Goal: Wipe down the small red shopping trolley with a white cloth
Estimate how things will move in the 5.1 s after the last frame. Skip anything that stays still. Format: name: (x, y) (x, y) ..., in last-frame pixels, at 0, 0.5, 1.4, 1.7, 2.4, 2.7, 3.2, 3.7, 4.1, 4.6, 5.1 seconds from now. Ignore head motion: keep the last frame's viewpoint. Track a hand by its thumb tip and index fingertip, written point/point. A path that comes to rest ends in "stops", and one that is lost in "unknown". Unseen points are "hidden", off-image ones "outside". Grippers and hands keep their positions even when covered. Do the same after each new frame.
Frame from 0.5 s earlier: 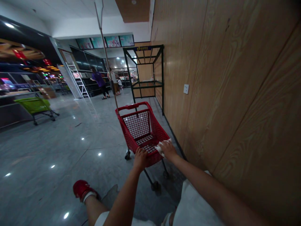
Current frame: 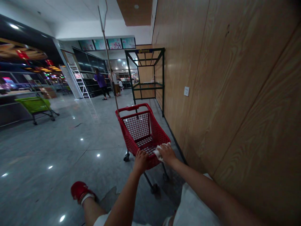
white cloth: (159, 153) (154, 156) (154, 156) (160, 152) (161, 149) (154, 157) (163, 159) (161, 155) (150, 157) stops
right hand: (159, 154)/(156, 150) (156, 156)/(151, 151) (154, 158)/(151, 153) (161, 153)/(158, 149) (160, 150)/(158, 148) (156, 157)/(150, 150) (150, 144)/(152, 146) (160, 149)/(158, 142) (149, 164)/(147, 153) (147, 171)/(145, 156) (146, 166)/(146, 157)

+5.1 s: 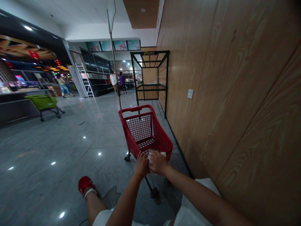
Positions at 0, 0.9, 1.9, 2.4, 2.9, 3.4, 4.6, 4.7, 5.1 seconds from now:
small red shopping trolley: (145, 137) (146, 138) (145, 137) (145, 137) (147, 139) (150, 138) (157, 143) stops
white cloth: (151, 158) (158, 161) (163, 154) (163, 158) (166, 157) (157, 157) (159, 162) (158, 164) (151, 162)
left hand: (149, 164)/(151, 160) (150, 164)/(151, 163) (151, 162)/(152, 160) (150, 163)/(151, 161) (151, 165)/(151, 162) (152, 167)/(150, 152) (156, 171)/(154, 162) (155, 167)/(153, 162) (147, 165)/(146, 164)
right hand: (148, 167)/(148, 158) (157, 160)/(155, 156) (160, 156)/(161, 152) (162, 157)/(159, 153) (167, 155)/(164, 152) (157, 157)/(154, 155) (159, 159)/(151, 156) (157, 158)/(148, 154) (145, 157)/(148, 157)

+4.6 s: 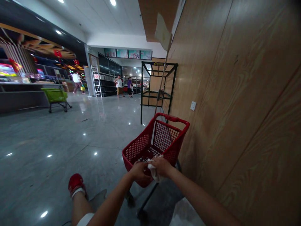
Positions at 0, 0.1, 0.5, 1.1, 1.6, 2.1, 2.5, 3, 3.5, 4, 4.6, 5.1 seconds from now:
white cloth: (154, 169) (153, 171) (146, 168) (160, 159) (159, 158) (143, 161) (166, 154) (144, 163) (164, 156) (154, 158) (147, 157) (179, 147)
left hand: (150, 178)/(149, 169) (150, 174)/(148, 169) (142, 171)/(141, 170) (138, 167)/(138, 166) (138, 166)/(139, 163) (137, 164)/(138, 162) (136, 164)/(136, 160) (136, 164)/(136, 160) (136, 163)/(137, 160) (135, 164)/(136, 160) (137, 163)/(137, 159) (137, 163)/(137, 159)
right hand: (155, 167)/(147, 163) (152, 165)/(144, 160) (141, 163)/(143, 162) (158, 159)/(158, 156) (157, 155)/(158, 156) (142, 160)/(142, 160) (165, 152)/(165, 152) (142, 160)/(142, 159) (162, 154)/(162, 153) (155, 158)/(152, 156) (146, 157)/(145, 157) (179, 147)/(176, 146)

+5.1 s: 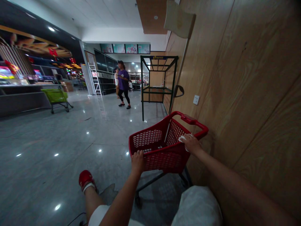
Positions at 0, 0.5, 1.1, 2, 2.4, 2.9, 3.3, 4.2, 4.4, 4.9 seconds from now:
small red shopping trolley: (163, 144) (163, 144) (163, 144) (161, 144) (160, 145) (160, 144) (159, 146) (157, 148) (159, 147) (159, 145)
white cloth: (183, 141) (149, 152) (170, 146) (166, 147) (170, 145) (160, 148) (177, 144) (178, 145) (179, 146) (155, 154)
left hand: (143, 158)/(143, 154) (144, 158)/(144, 155) (144, 160)/(143, 154) (145, 159)/(142, 152) (151, 162)/(152, 151) (153, 163)/(151, 151) (145, 161)/(145, 150) (144, 161)/(143, 150) (146, 162)/(144, 151) (146, 164)/(146, 152)
right hand: (184, 141)/(180, 140) (148, 156)/(144, 153) (168, 147)/(166, 147) (164, 148)/(162, 149) (170, 147)/(167, 146) (158, 151)/(155, 148) (177, 147)/(172, 142) (178, 148)/(176, 144) (179, 147)/(178, 144) (156, 155)/(155, 152)

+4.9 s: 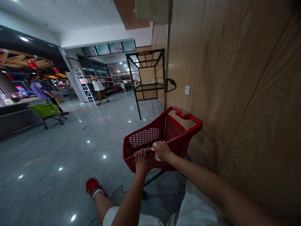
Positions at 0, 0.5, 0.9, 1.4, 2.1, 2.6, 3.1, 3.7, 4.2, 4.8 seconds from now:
white cloth: (155, 150) (169, 143) (155, 149) (167, 145) (180, 137) (151, 148) (178, 136) (163, 141) (177, 132) (182, 126)
left hand: (148, 162)/(146, 150) (152, 160)/(148, 149) (149, 162)/(146, 150) (152, 161)/(147, 150) (152, 161)/(148, 150) (152, 160)/(147, 150) (151, 160)/(147, 149) (146, 160)/(144, 150) (141, 155)/(138, 145) (172, 137)/(171, 128)
right hand: (156, 151)/(154, 149) (169, 145)/(167, 143) (155, 149)/(154, 149) (167, 146)/(165, 144) (181, 140)/(177, 135) (148, 152)/(148, 150) (180, 139)/(175, 133) (165, 145)/(160, 142) (178, 135)/(173, 130) (186, 127)/(178, 124)

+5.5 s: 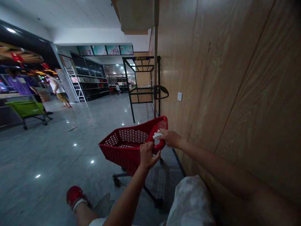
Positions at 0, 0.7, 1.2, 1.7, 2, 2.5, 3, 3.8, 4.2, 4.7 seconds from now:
small red shopping trolley: (136, 144) (133, 143) (133, 142) (132, 144) (132, 144) (132, 144) (133, 145) (133, 141) (134, 140) (132, 140)
white cloth: (158, 137) (150, 127) (142, 129) (147, 128) (141, 132) (146, 130) (151, 129) (154, 130) (147, 132) (152, 135)
left hand: (159, 150)/(156, 147) (135, 148)/(131, 153) (144, 133)/(141, 133) (142, 135)/(139, 136) (142, 136)/(139, 134) (143, 135)/(140, 135) (143, 136)/(139, 136) (140, 135)/(138, 135) (126, 136)/(129, 133) (150, 135)/(148, 128)
right hand: (162, 139)/(154, 138) (150, 129)/(145, 129) (143, 132)/(138, 130) (146, 129)/(143, 123) (141, 134)/(138, 132) (145, 130)/(141, 128) (149, 128)/(147, 128) (152, 128)/(149, 129) (147, 135)/(143, 134) (153, 140)/(148, 137)

